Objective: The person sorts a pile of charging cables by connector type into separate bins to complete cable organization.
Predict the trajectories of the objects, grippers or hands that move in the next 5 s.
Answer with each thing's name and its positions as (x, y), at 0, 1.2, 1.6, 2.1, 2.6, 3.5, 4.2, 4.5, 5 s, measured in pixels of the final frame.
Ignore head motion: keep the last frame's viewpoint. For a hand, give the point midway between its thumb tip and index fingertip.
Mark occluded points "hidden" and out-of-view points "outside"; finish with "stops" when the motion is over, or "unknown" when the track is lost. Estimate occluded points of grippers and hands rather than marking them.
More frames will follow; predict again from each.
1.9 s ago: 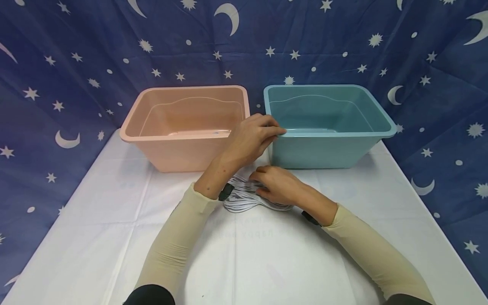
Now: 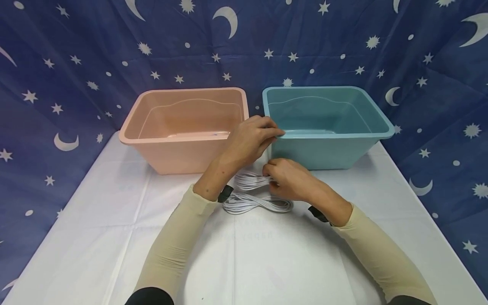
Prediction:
coiled white charging cable: (271, 180) (293, 166) (304, 157) (318, 134) (328, 116) hidden hidden hidden hidden
right hand: (270, 180) (291, 166) (302, 159) (319, 135) (328, 115) (324, 118) (301, 136) (291, 145) (276, 161)

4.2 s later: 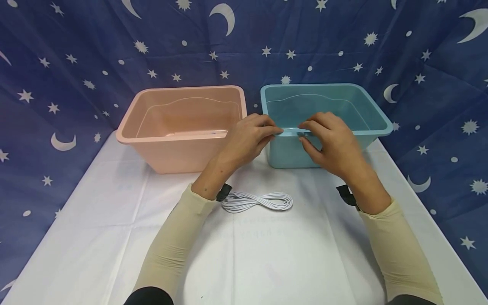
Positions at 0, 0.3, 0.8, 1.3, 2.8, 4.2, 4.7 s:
coiled white charging cable: (258, 202) (258, 202) (258, 202) (258, 202) (257, 202) (275, 191) (287, 180)
right hand: (299, 134) (290, 144) (274, 159) (262, 178) (255, 201) (278, 188) (286, 179)

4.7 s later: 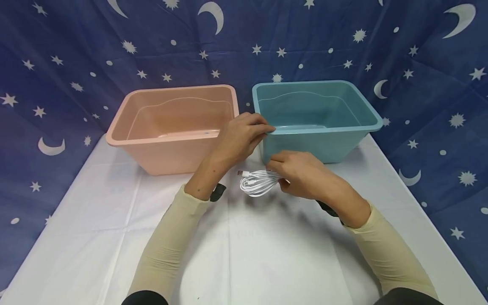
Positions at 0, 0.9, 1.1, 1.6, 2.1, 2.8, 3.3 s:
coiled white charging cable: (279, 178) (294, 159) (301, 154) (314, 133) (318, 119) (317, 116) (291, 128)
right hand: (278, 177) (288, 159) (293, 155) (309, 132) (313, 117) stops

